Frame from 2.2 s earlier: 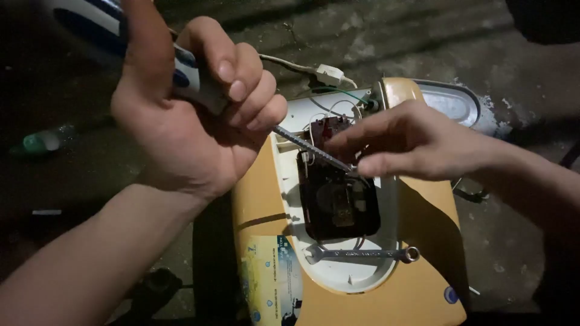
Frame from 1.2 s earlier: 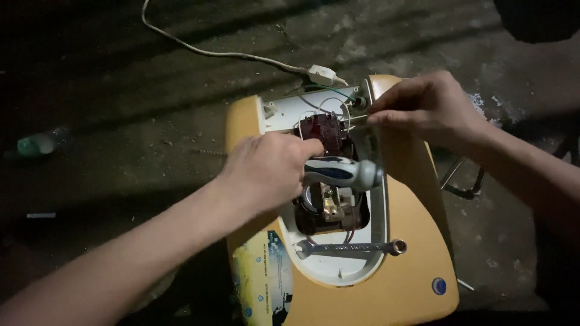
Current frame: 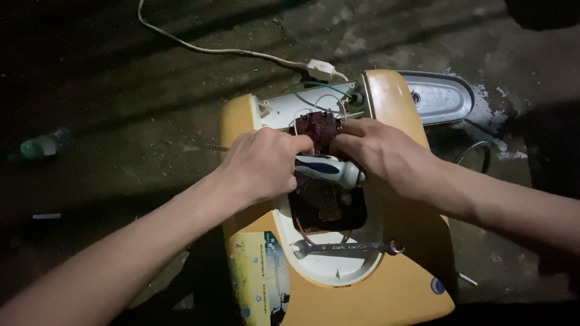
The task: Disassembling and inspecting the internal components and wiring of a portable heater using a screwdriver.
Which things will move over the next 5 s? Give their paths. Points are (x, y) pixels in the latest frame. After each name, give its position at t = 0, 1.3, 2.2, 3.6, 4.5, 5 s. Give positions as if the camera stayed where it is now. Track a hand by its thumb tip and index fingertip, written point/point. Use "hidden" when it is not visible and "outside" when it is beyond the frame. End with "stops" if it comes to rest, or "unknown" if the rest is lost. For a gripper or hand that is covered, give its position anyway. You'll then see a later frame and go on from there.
blue and white handled screwdriver: (310, 167) (309, 158) (313, 159) (282, 97) (312, 149) (312, 158)
left hand: (278, 165)/(311, 153) (277, 165)/(299, 159) (281, 166)/(308, 151) (302, 108)/(288, 114) (284, 167)/(307, 158) (277, 167)/(314, 155)
right hand: (357, 153)/(334, 148) (369, 159)/(334, 147) (368, 162)/(337, 146) (379, 110)/(376, 112) (360, 163)/(355, 148) (368, 156)/(342, 145)

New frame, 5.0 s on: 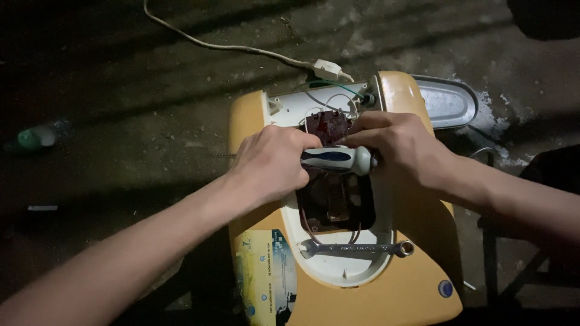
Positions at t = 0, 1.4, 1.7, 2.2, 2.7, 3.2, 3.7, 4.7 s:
blue and white handled screwdriver: (319, 158) (318, 119) (328, 123) (325, 115) (314, 109) (309, 105) (313, 108) (318, 111)
left hand: (284, 167)/(321, 156) (334, 148)/(326, 147) (351, 157)/(338, 159) (348, 147)/(341, 149) (349, 134)/(342, 133) (341, 122)/(338, 130) (349, 132)/(339, 136) (348, 140)/(338, 138)
right hand: (376, 158)/(349, 146) (375, 123)/(371, 106) (355, 140)/(357, 142) (355, 138)/(355, 141) (352, 146)/(352, 145) (352, 139)/(353, 141) (354, 137)/(354, 141) (349, 142)/(348, 144)

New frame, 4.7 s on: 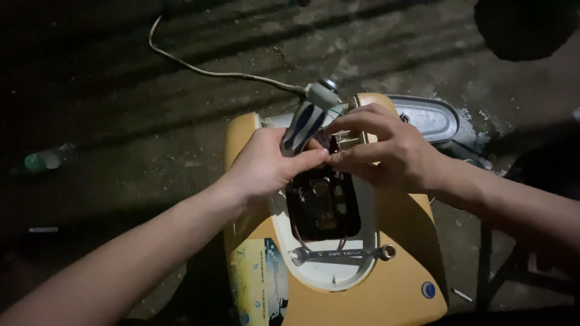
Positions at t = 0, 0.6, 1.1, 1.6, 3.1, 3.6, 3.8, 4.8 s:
blue and white handled screwdriver: (301, 129) (305, 144) (307, 149) (304, 148) (302, 153) (305, 150) (305, 150) (279, 101)
small metal screw: hidden hidden (318, 177) (318, 177) (318, 177) (318, 177) (318, 177) (325, 167)
left hand: (328, 156)/(321, 154) (312, 171)/(308, 161) (314, 175)/(311, 161) (304, 175)/(305, 161) (299, 177)/(300, 166) (298, 178)/(300, 167) (299, 178)/(300, 165) (310, 110)/(288, 135)
right hand: (330, 158)/(329, 159) (331, 175)/(318, 154) (335, 168)/(331, 157) (333, 172)/(332, 161) (341, 182)/(331, 161) (333, 171)/(329, 162) (333, 173)/(328, 164) (331, 177)/(332, 172)

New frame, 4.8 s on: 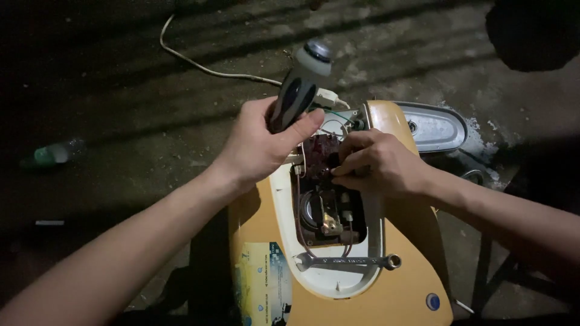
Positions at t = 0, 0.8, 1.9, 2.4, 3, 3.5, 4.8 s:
blue and white handled screwdriver: (290, 104) (338, 210) (339, 208) (339, 212) (328, 155) (315, 127) (318, 130)
small metal screw: (333, 171) (348, 143) (376, 135) hidden hidden (340, 158) hidden
left hand: (321, 115)/(298, 139) (306, 201)/(326, 202) (305, 197)/(321, 192) (310, 196)/(317, 195) (334, 172)/(329, 166) (331, 144)/(316, 147) (333, 145)/(315, 153)
right hand: (338, 181)/(339, 177) (359, 151)/(355, 147) (378, 138)/(359, 122) (383, 153)/(357, 127) (370, 151)/(368, 154) (357, 167)/(347, 159) (338, 179)/(333, 175)

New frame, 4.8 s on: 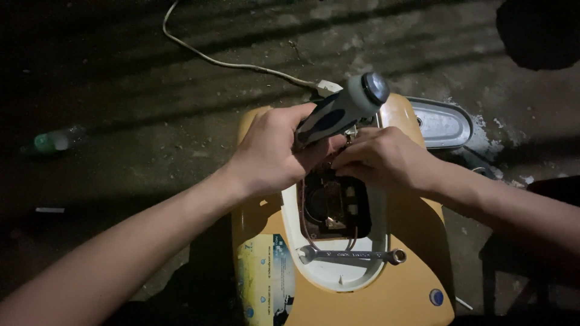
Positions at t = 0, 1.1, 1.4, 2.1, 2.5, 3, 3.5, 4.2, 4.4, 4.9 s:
blue and white handled screwdriver: (324, 122) (324, 127) (325, 129) (320, 136) (316, 146) (315, 145) (313, 145) (315, 145) (314, 143) (318, 135)
left hand: (339, 138)/(320, 146) (344, 144)/(333, 145) (321, 157)/(328, 150) (298, 161)/(313, 146) (301, 174)/(305, 159) (303, 172)/(310, 152) (306, 172)/(307, 158) (308, 171)/(309, 160) (309, 168)/(309, 158) (327, 163)/(314, 166)
right hand: (342, 174)/(337, 169) (339, 174)/(334, 166) (338, 179)/(329, 172) (342, 172)/(341, 168) (341, 172)/(340, 168) (356, 165)/(356, 163) (359, 175)/(360, 172) (344, 175)/(344, 162) (348, 176)/(347, 161) (354, 179)/(362, 172)

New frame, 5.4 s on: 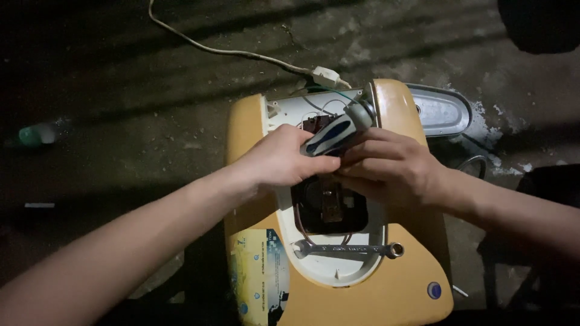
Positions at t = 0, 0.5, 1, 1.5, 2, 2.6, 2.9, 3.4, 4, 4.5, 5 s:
blue and white handled screwdriver: (326, 138) (323, 132) (320, 130) (322, 147) (320, 121) (335, 141) (337, 154) (328, 133) (317, 120) (311, 93) (275, 83)
small metal screw: hidden hidden hidden hidden hidden hidden hidden (329, 115) (333, 135) (336, 150) (333, 162)
left hand: (340, 165)/(315, 174) (336, 159)/(312, 166) (334, 156)/(319, 162) (307, 168)/(310, 168) (323, 151)/(321, 127) (340, 168)/(336, 150) (308, 152)/(335, 146) (286, 140)/(324, 123) (320, 123)/(317, 109) (346, 106)/(331, 104) (319, 90)/(314, 105)
right hand: (337, 176)/(345, 173) (342, 167)/(339, 153) (351, 150)/(341, 131) (351, 156)/(358, 145) (358, 150)/(360, 147) (349, 151)/(349, 151) (354, 144)/(352, 151) (333, 120)/(334, 123) (346, 104)/(335, 109) (347, 153)/(343, 139) (350, 162)/(338, 155)

